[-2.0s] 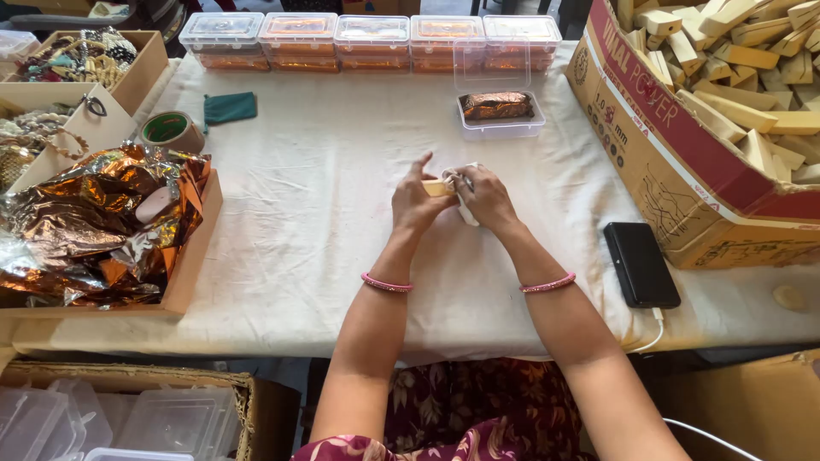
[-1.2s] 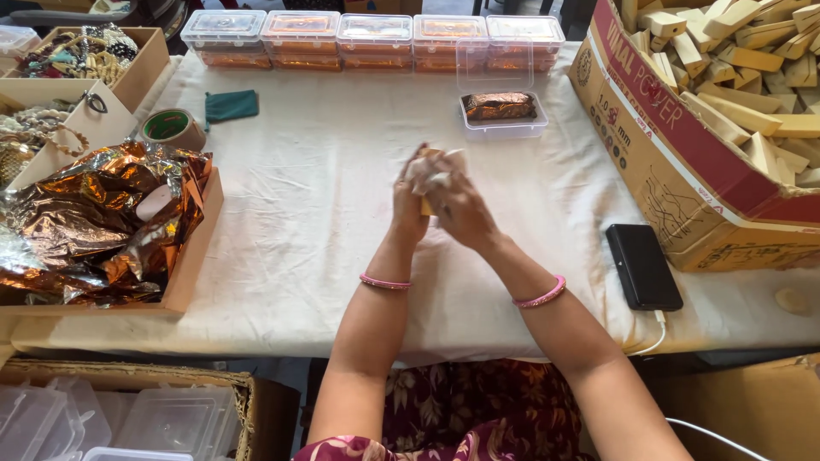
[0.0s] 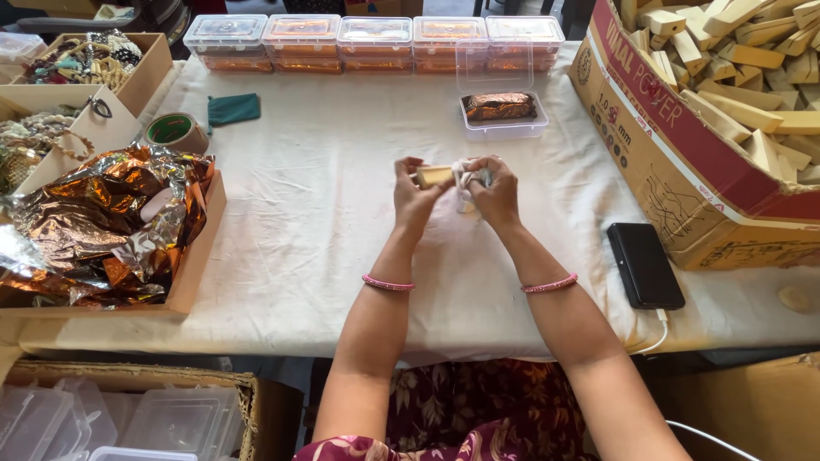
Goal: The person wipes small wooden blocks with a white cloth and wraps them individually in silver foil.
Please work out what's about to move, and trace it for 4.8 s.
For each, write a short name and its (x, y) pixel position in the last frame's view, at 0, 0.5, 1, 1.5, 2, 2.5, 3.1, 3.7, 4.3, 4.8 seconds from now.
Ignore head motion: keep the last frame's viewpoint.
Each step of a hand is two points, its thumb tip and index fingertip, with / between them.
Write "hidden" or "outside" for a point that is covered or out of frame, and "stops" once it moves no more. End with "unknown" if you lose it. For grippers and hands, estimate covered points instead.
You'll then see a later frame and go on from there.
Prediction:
small wooden blocks held together: (434, 175) (445, 193) (450, 196) (453, 194) (454, 181) (446, 201) (450, 202) (469, 197) (436, 172) (452, 196)
white wiping cloth: (469, 183) (485, 176) (473, 181) (467, 193) (463, 168) (476, 164) (463, 160) (481, 169) (448, 153) (460, 143)
left hand: (453, 178)/(422, 161) (454, 201)/(430, 160) (456, 204)/(438, 161) (456, 202)/(444, 152) (461, 181)/(442, 153) (447, 178)/(457, 170) (452, 176)/(460, 160) (475, 189)/(478, 174) (442, 169)/(426, 148) (447, 182)/(458, 165)
right hand: (470, 178)/(472, 168) (463, 181)/(463, 168) (464, 182)/(462, 173) (466, 175)/(467, 171) (473, 165)/(474, 158) (446, 179)/(453, 148) (460, 166)/(466, 142) (491, 154)/(489, 162) (455, 172)/(455, 153) (462, 166)/(471, 129)

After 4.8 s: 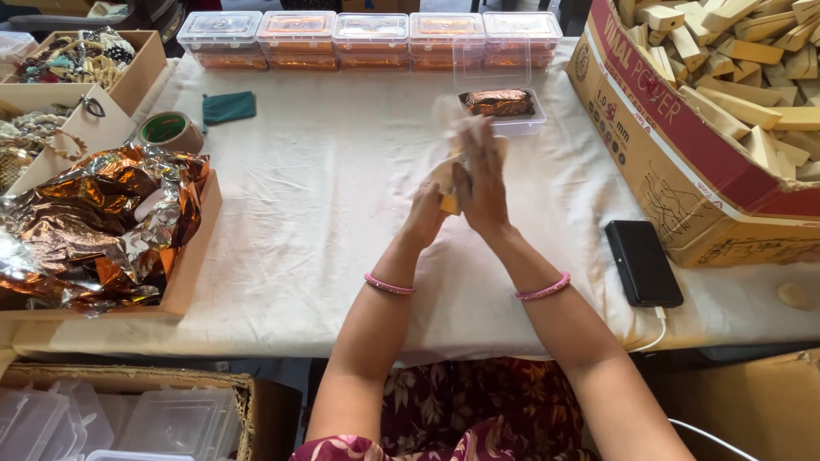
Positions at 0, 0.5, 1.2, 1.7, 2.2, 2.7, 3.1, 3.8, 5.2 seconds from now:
small wooden blocks held together: (448, 195) (437, 190) (445, 191) (435, 204) (403, 163) (435, 190) (410, 169) (436, 192) (450, 180)
white wiping cloth: (456, 141) (450, 135) (460, 178) (455, 155) (418, 187) (441, 189) (434, 217) (459, 210) (457, 206)
left hand: (444, 181)/(455, 163) (432, 169)/(448, 156) (461, 202)/(432, 162) (435, 173)/(441, 160) (388, 161)/(411, 156) (427, 165)/(429, 148) (398, 156)/(393, 148) (442, 196)/(422, 153) (459, 184)/(454, 161)
right hand: (459, 165)/(467, 127) (452, 171)/(445, 144) (466, 175)/(469, 172) (446, 183)/(443, 166) (417, 216)/(402, 201) (448, 176)/(450, 155) (420, 197)/(422, 182) (441, 189)/(435, 170) (460, 164)/(453, 154)

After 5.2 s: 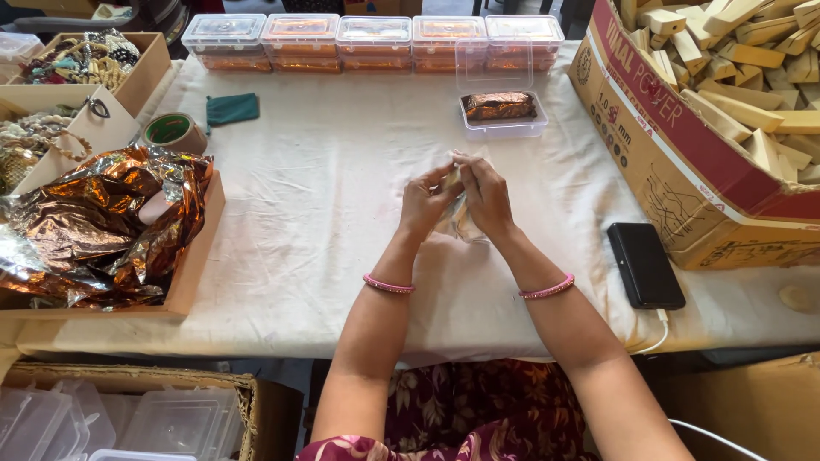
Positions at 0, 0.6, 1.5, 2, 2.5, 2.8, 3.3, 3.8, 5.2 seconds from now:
small wooden blocks held together: (452, 182) (436, 181) (453, 198) (442, 206) (446, 199) (460, 192) hidden hidden (451, 183)
white wiping cloth: (460, 207) (470, 205) (474, 188) (450, 156) (452, 171) (461, 170) (455, 182) (462, 181) (460, 169)
left hand: (461, 185)/(456, 163) (427, 160)/(431, 152) (451, 174)/(462, 175) (452, 179)/(449, 162) (465, 198)/(463, 176) (475, 206)/(470, 184) (460, 198)/(460, 183) (475, 205)/(470, 188) (447, 172)/(447, 148)
right hand: (463, 166)/(456, 156) (482, 150)/(484, 163) (486, 153)/(464, 159) (451, 173)/(454, 163) (448, 176)/(456, 157) (471, 158)/(464, 158) (450, 187)/(444, 176) (472, 172)/(465, 168) (468, 162)/(466, 144)

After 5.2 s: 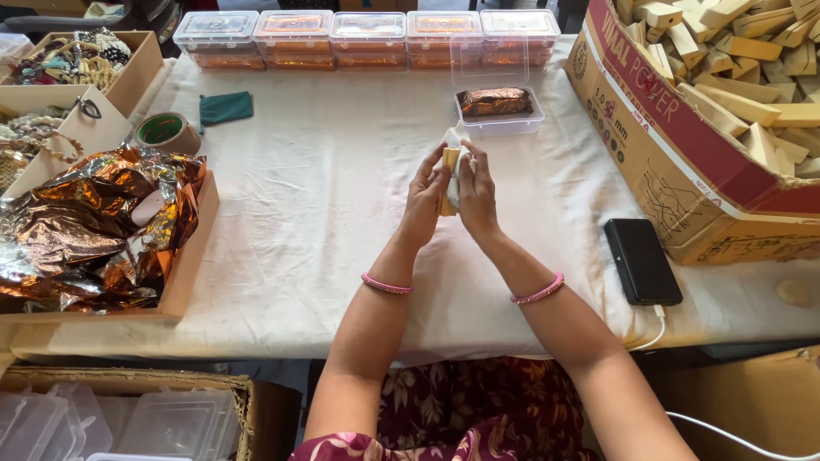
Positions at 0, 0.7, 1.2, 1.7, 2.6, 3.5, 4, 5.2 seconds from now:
small wooden blocks held together: (448, 181) (436, 187) (436, 190) (431, 196) (421, 207) (435, 202) (435, 204) (421, 174)
white wiping cloth: (457, 166) (450, 156) (450, 178) (412, 211) (427, 189) (451, 159) (453, 158) (433, 166)
left hand: (445, 169)/(445, 145) (430, 165)/(436, 148) (432, 169)/(432, 153) (396, 186)/(402, 191) (414, 180)/(424, 177) (406, 159)/(454, 162) (409, 160)/(452, 163) (410, 145)/(431, 165)
right hand: (466, 159)/(464, 141) (448, 169)/(452, 145) (453, 176)/(454, 153) (418, 214)/(407, 191) (438, 201)/(431, 184) (447, 185)/(445, 158) (446, 194)/(438, 169) (430, 184)/(428, 172)

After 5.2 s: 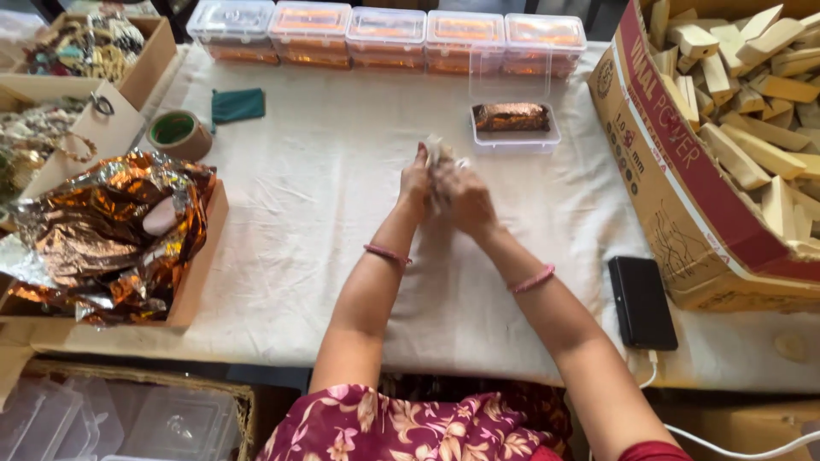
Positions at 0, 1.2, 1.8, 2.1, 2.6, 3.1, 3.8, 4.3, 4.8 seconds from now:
small wooden blocks held together: (430, 173) (447, 185) (424, 195) (423, 198) (442, 190) (464, 194) (429, 179) (432, 179) (440, 180)
white wiping cloth: (443, 169) (467, 180) (480, 168) (474, 178) (492, 169) (479, 156) (454, 165) (456, 183) (476, 181)
left hand: (421, 144)/(441, 164) (461, 196)/(439, 161) (419, 163)/(410, 164) (408, 158)/(406, 163) (451, 203)/(439, 181) (458, 213)/(451, 188) (422, 161)/(412, 150) (422, 163)/(429, 150) (431, 161)/(441, 153)
right hand: (439, 187)/(437, 175) (464, 173)/(472, 166) (464, 187)/(460, 172) (420, 221)/(420, 196) (458, 185)/(462, 179) (488, 170)/(484, 159) (452, 195)/(447, 174) (447, 202)/(445, 185) (487, 171)/(488, 158)

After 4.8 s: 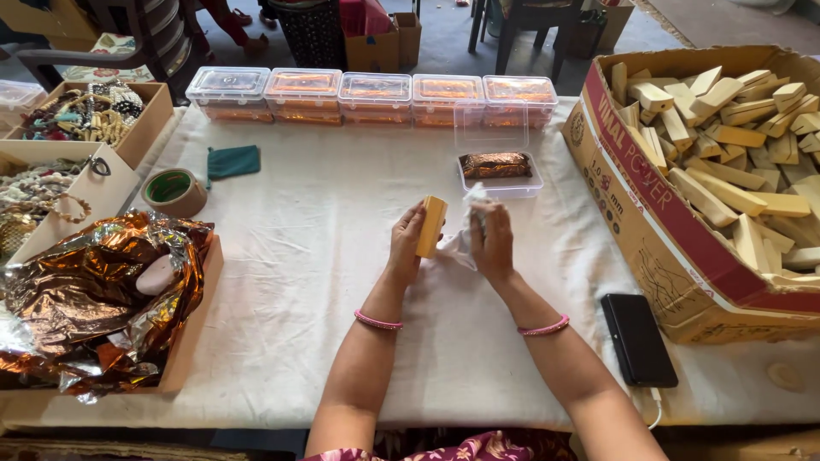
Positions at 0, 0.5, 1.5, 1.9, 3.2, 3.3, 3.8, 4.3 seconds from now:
small wooden blocks held together: (430, 227) (448, 242) (433, 247) (420, 246) (414, 217) (401, 216) stops
white wiping cloth: (466, 228) (473, 238) (449, 220) (437, 212) (442, 248) (444, 245) (447, 223) (423, 231)
left hand: (421, 209)/(430, 201) (444, 226)/(455, 219) (429, 219)/(447, 209) (417, 215)/(434, 208) (417, 212)/(404, 192) (400, 208)/(389, 191) (450, 244)/(439, 220) (400, 207)/(395, 203)
right hand: (476, 217)/(476, 205) (480, 211)/(478, 216) (443, 234)/(442, 201) (428, 256)/(418, 236) (451, 242)/(441, 227) (427, 261)/(437, 248) (450, 225)/(457, 207) (427, 255)/(421, 238)

